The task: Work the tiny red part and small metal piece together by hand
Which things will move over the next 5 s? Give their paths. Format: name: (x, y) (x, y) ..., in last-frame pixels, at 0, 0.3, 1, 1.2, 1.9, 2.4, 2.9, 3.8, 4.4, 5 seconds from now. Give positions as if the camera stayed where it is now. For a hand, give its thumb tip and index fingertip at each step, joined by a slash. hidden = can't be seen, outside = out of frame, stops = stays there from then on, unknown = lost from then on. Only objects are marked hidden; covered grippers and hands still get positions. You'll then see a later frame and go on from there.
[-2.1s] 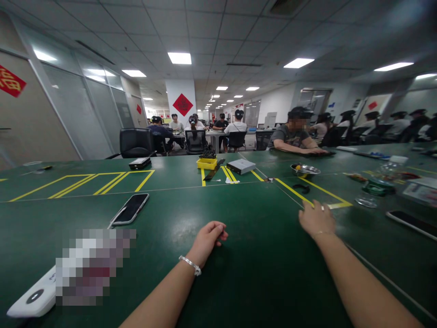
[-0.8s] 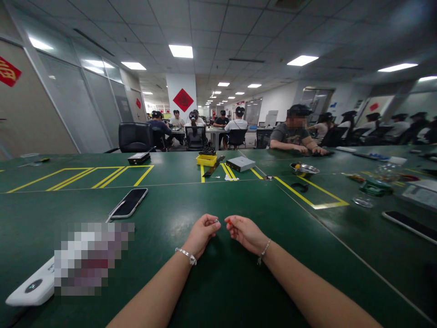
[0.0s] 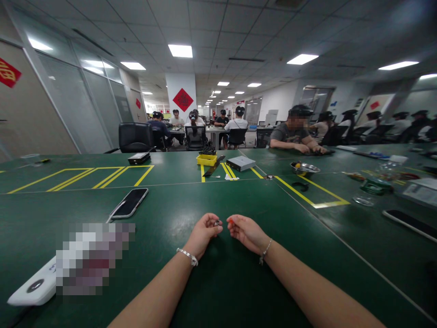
tiny red plastic part: (231, 223) (229, 224) (229, 224) (225, 223) (220, 225) (233, 219) (269, 218) (326, 218) stops
small silver metal piece: (217, 223) (219, 226) (218, 225) (221, 227) (215, 227) (230, 219) (267, 220) (325, 222) hidden hidden
left hand: (223, 228)/(218, 220) (219, 220)/(219, 221) (225, 230)/(221, 222) (224, 231)/(223, 226) (218, 228)/(218, 227) (224, 232)/(224, 222) (220, 235)/(221, 225) stops
right hand: (233, 218)/(229, 221) (231, 224)/(229, 220) (229, 224)/(229, 220) (226, 224)/(226, 221) (222, 229)/(217, 223) (235, 215)/(233, 213) (325, 219)/(323, 219) (249, 218)/(246, 209) (323, 219)/(328, 220) (324, 217)/(328, 216)

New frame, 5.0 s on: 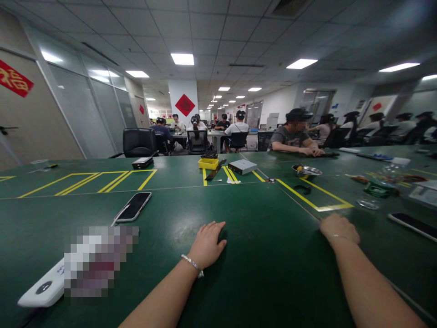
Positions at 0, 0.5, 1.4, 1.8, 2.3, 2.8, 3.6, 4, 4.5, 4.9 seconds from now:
tiny red plastic part: (328, 221) (328, 221) (317, 217) (313, 214) (282, 223) (229, 238) (231, 231) stops
small silver metal piece: hidden hidden (211, 222) (213, 224) (216, 223) (218, 222) (222, 225) (219, 223) (223, 232) (222, 225)
left hand: (225, 241)/(226, 224) (221, 231)/(225, 223) (211, 222)/(213, 217) (215, 224)/(213, 219) (219, 222)/(220, 223) (217, 220)/(221, 224) (222, 224)/(222, 226) (217, 219)/(223, 233) (230, 238)/(224, 233) (221, 223)/(226, 232)
right hand: (328, 220)/(332, 219) (261, 212)/(257, 210) (316, 221)/(313, 219) (312, 219)/(308, 218) (234, 238)/(231, 231) (231, 235)/(230, 242) (234, 228)/(230, 228) (235, 224)/(231, 232) (234, 228)/(232, 229) (233, 232)/(232, 229)

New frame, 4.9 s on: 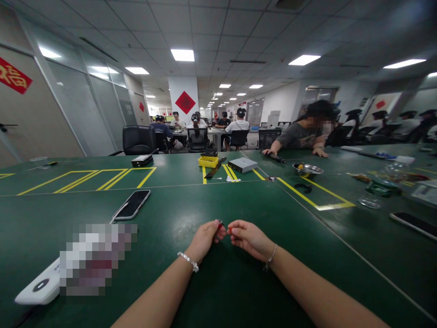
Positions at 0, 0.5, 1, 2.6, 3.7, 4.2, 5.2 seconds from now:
tiny red plastic part: (230, 231) (230, 227) (227, 227) hidden hidden (313, 211) (320, 226)
small silver metal piece: (221, 223) (225, 232) (226, 232) (318, 218) hidden (311, 213) (224, 228)
left hand: (220, 222)/(225, 231) (229, 238)/(224, 234) (227, 235)/(225, 235) (220, 236)/(221, 230) (227, 238)/(227, 225) (227, 239)/(229, 229) (223, 228)/(225, 224)
right hand: (232, 231)/(231, 228) (233, 227)/(231, 226) (229, 227)/(228, 225) (322, 217)/(320, 219) (298, 212)/(296, 205) (312, 214)/(310, 214) (247, 219)/(243, 208)

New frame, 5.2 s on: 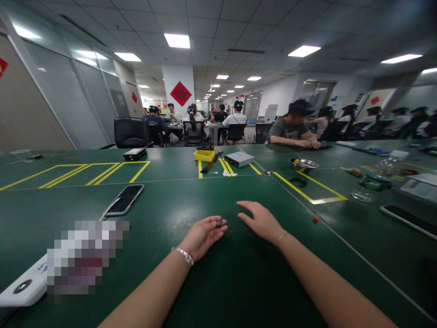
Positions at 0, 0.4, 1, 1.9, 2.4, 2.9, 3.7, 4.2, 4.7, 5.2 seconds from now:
tiny red plastic part: (315, 220) hidden hidden (225, 219) (225, 217) (222, 217) (221, 217) (318, 207) (318, 211) (318, 217)
small silver metal piece: (219, 222) (213, 220) (215, 221) (217, 220) (220, 220) (218, 220) (216, 224) (313, 209) (318, 214) (324, 221)
left hand: (219, 223)/(220, 218) (213, 221)/(215, 215) (215, 225)/(215, 216) (220, 225)/(218, 220) (221, 226)/(219, 221) (219, 224)/(219, 221) (219, 226)/(218, 223) (218, 233)/(217, 222) (217, 233)/(217, 222) (222, 239)/(223, 221)
right hand: (243, 214)/(239, 202) (311, 215)/(310, 215) (250, 205)/(250, 199) (229, 217)/(228, 216) (226, 220)/(225, 217) (225, 219)/(221, 217) (223, 220)/(220, 218) (311, 209)/(309, 210) unknown

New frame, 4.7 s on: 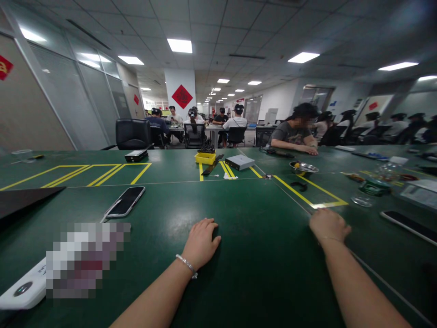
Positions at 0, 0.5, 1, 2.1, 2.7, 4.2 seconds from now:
tiny red plastic part: (320, 216) (321, 223) (321, 223) (321, 223) hidden (231, 224)
small silver metal piece: (319, 219) (326, 226) hidden (223, 228) (208, 217) (217, 222)
left hand: (219, 237)/(219, 226) (223, 242)/(225, 225) (223, 242)/(224, 226) (224, 222)/(226, 225) (207, 214)/(216, 213) (215, 218)/(219, 227)

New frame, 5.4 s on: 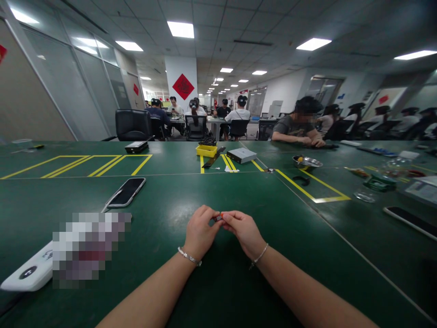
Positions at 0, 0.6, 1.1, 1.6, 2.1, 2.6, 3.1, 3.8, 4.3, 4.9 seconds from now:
tiny red plastic part: (221, 216) (220, 216) (316, 207) (316, 210) (315, 217) (315, 217) (315, 217) (315, 217) (315, 217) hidden
small silver metal piece: (217, 218) (217, 219) (310, 208) (313, 212) (317, 218) hidden hidden (258, 206) (216, 219) (212, 214)
left hand: (222, 221)/(220, 219) (221, 221)/(221, 220) (217, 224)/(219, 218) (219, 230)/(223, 218) (219, 229)/(224, 215) (220, 231)/(225, 220) (220, 231)/(225, 221) (225, 231)/(225, 218) (218, 221)/(220, 213) (216, 214)/(217, 210)
right hand: (224, 215)/(221, 216) (223, 217)/(221, 218) (310, 207)/(307, 207) unknown

